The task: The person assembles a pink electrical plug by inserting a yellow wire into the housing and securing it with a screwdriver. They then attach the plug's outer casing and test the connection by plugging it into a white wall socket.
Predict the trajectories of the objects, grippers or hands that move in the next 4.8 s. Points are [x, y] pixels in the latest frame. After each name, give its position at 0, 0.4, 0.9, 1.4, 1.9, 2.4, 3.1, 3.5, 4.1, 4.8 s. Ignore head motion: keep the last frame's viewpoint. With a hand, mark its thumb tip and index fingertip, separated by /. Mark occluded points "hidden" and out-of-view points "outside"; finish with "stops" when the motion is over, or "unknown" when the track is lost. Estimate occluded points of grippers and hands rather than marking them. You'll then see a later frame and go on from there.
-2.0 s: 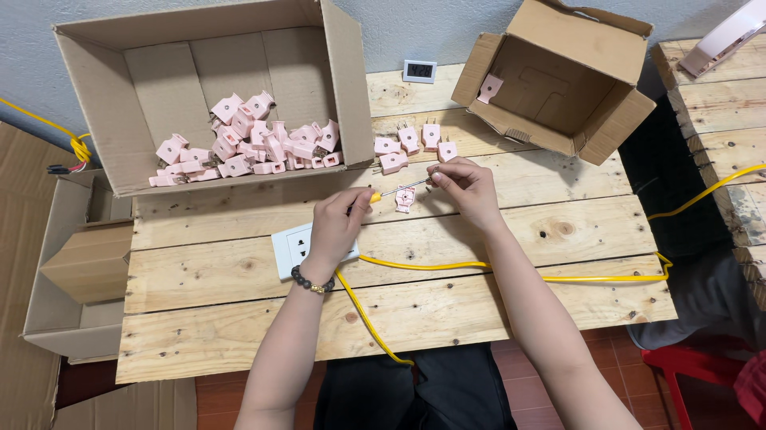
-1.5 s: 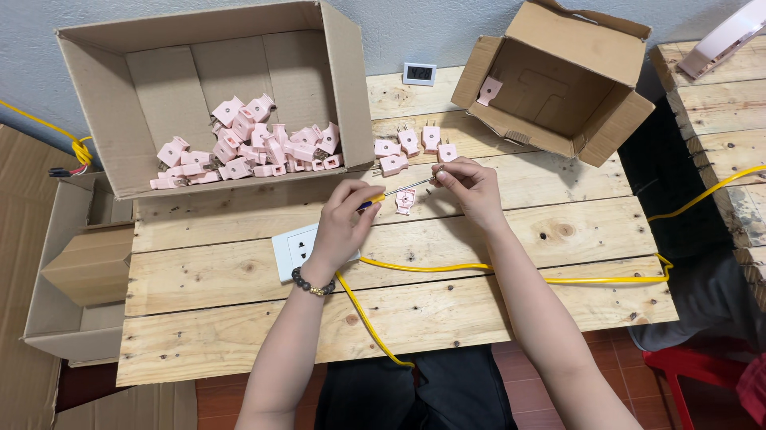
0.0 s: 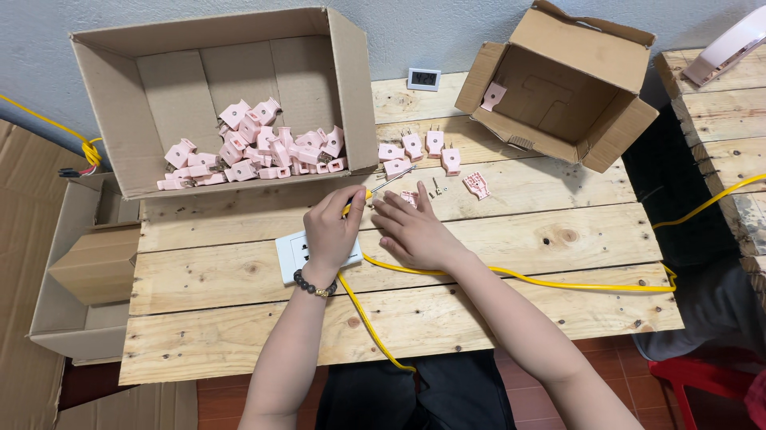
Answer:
yellow-handled screwdriver: [373, 190] [372, 191] [374, 191] [376, 191] [386, 202] [390, 203] [390, 203] [388, 204] [389, 202] [373, 191]
left hand: [361, 191]/[365, 190] [361, 191]/[364, 191] [362, 191]/[365, 192] [362, 193]/[365, 193] [384, 207]/[377, 199] [384, 207]/[382, 201] [380, 206]/[385, 199] [374, 200]/[379, 201] [380, 207]/[384, 195] [363, 196]/[361, 189]
right hand: [380, 240]/[372, 220] [392, 228]/[377, 218] [391, 219]/[393, 213] [450, 195]/[446, 188] [441, 185]/[437, 178] [441, 186]/[436, 177] [438, 188]/[436, 178] [437, 187]/[434, 179] [436, 185]/[433, 177] [439, 180]/[437, 172]

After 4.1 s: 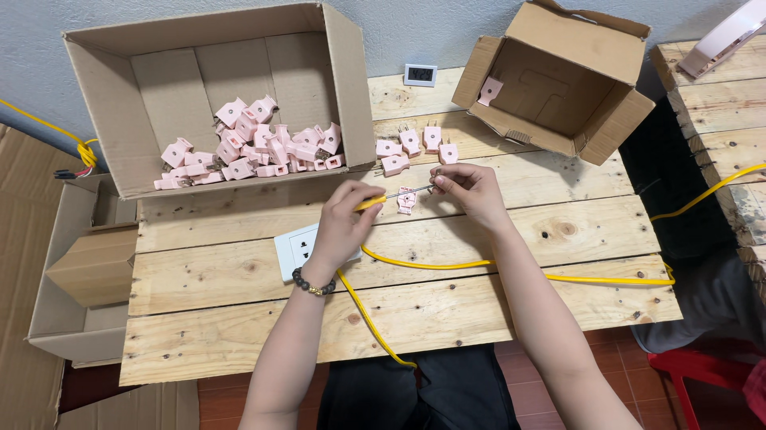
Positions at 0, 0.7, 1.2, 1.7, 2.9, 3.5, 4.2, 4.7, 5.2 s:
yellow-handled screwdriver: [388, 197] [372, 186] [366, 199] [379, 193] [390, 175] stops
yellow cable: [474, 264] [474, 264] [474, 264] [474, 264] [496, 245] [507, 259] [473, 251] [471, 270] [477, 271]
white wall socket: [305, 250] [305, 250] [305, 250] [305, 250] [287, 258] [312, 250] stops
small metal plug pin: hidden hidden hidden hidden hidden [390, 232] [435, 191] [425, 203] [424, 211]
left hand: [379, 203]/[383, 191] [362, 192]/[360, 185] [349, 199]/[350, 194] [381, 206]/[383, 203] [350, 225]/[368, 211] [388, 211]/[391, 204] [370, 197]/[383, 187] [403, 218]/[419, 226] [404, 220]/[418, 228]
right hand: [435, 180]/[432, 173] [438, 176]/[436, 167] [445, 169]/[445, 160] [437, 183]/[435, 175] [391, 249]/[385, 250] [391, 239]/[386, 238] [440, 181]/[434, 177] [429, 198]/[423, 191] [424, 208]/[419, 203]

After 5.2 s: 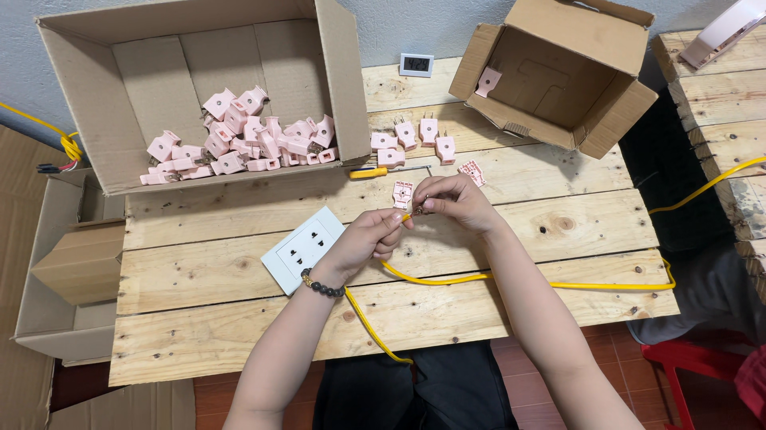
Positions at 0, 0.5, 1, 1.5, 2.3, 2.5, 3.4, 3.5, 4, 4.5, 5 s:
left hand: [399, 217]/[414, 225] [402, 216]/[405, 212] [401, 216]/[406, 218] [398, 213]/[404, 211] [410, 225]/[420, 228] [409, 228]/[420, 230] [405, 220]/[414, 221] stops
right hand: [421, 205]/[415, 199] [417, 208]/[414, 203] [415, 206]/[414, 201] [418, 196]/[415, 189] [412, 219]/[410, 213] [414, 225]/[413, 221] [415, 215]/[409, 209] [415, 215]/[410, 209] [417, 211]/[424, 215] [419, 204]/[406, 193] [415, 209]/[413, 208]

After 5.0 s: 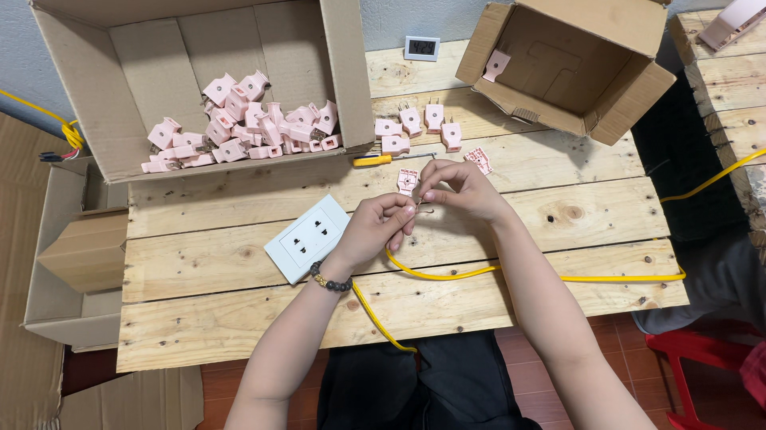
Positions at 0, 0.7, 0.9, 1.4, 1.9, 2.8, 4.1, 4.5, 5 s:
yellow cable: [481, 271] [479, 273] [478, 271] [483, 274] [483, 273] [462, 261] [466, 246] stops
left hand: [412, 210]/[421, 210] [407, 209]/[411, 206] [413, 212]/[413, 215] [407, 212]/[412, 213] [409, 211]/[415, 209] [398, 197]/[397, 198] [390, 213]/[395, 211] [398, 205]/[402, 203] [396, 214]/[400, 218]
right hand: [420, 198]/[418, 197] [412, 200]/[417, 202] [420, 205]/[425, 213] [420, 206]/[412, 198] [417, 210]/[420, 209] [394, 215]/[394, 206] [401, 211]/[403, 210] [410, 206]/[411, 213] [403, 213]/[404, 215]

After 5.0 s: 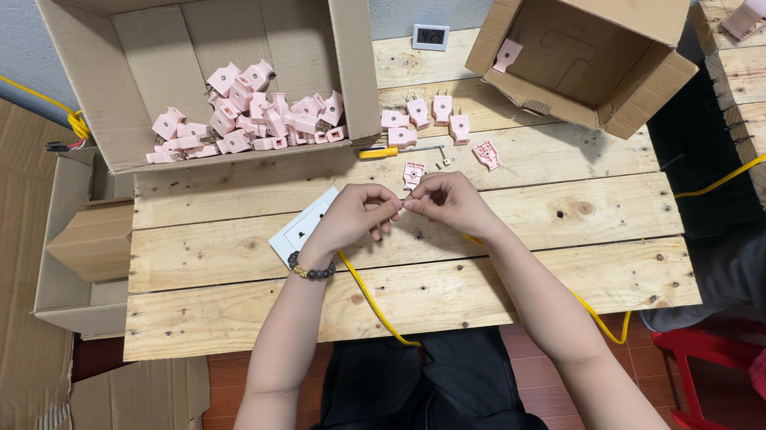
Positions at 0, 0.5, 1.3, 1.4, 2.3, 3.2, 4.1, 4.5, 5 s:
yellow cable: [473, 240] [471, 243] [472, 242] [472, 239] [474, 239] [603, 323] [601, 324] [476, 237] [475, 237]
left hand: [398, 208]/[402, 212] [390, 204]/[406, 199] [394, 203]/[406, 197] [401, 199]/[409, 195] [400, 202]/[409, 198] [395, 203]/[399, 204] [397, 197]/[404, 203] [405, 200]/[405, 199] [404, 198]/[410, 193]
right hand: [405, 207]/[407, 209] [414, 200]/[414, 209] [414, 199]/[421, 206] [413, 199]/[416, 203] [415, 201]/[413, 205] [407, 200]/[408, 198] [407, 204]/[405, 193] [412, 202]/[412, 201] [415, 199]/[416, 201]

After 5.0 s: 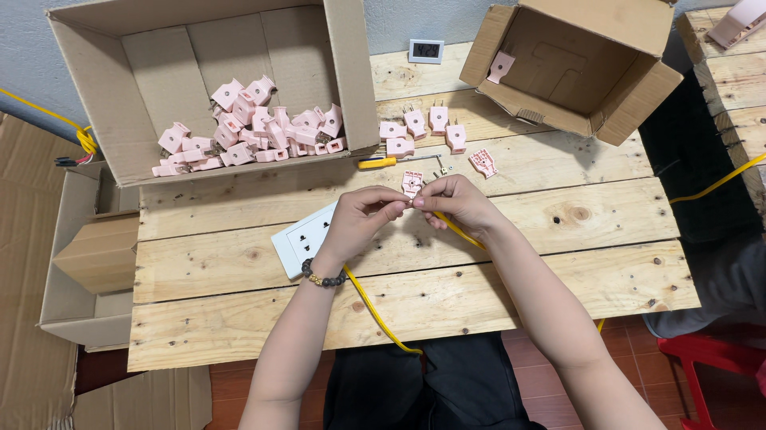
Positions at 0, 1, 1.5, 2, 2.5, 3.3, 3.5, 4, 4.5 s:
yellow cable: [474, 241] [473, 241] [470, 245] [471, 245] [597, 324] [552, 290] [596, 323] [594, 324] [421, 210]
left hand: [403, 204]/[409, 199] [398, 204]/[403, 203] [398, 219]/[402, 221] [397, 200]/[405, 194] [399, 199]/[394, 206] [398, 199]/[399, 202] [397, 191]/[404, 187] [404, 192]/[408, 197] [394, 186]/[396, 191]
right hand: [414, 205]/[415, 207] [411, 210]/[409, 207] [406, 227]/[404, 223] [405, 223]/[405, 220] [405, 211]/[405, 210] [404, 207]/[401, 206] [409, 200]/[406, 197] [408, 207]/[409, 183] [411, 225]/[411, 198]

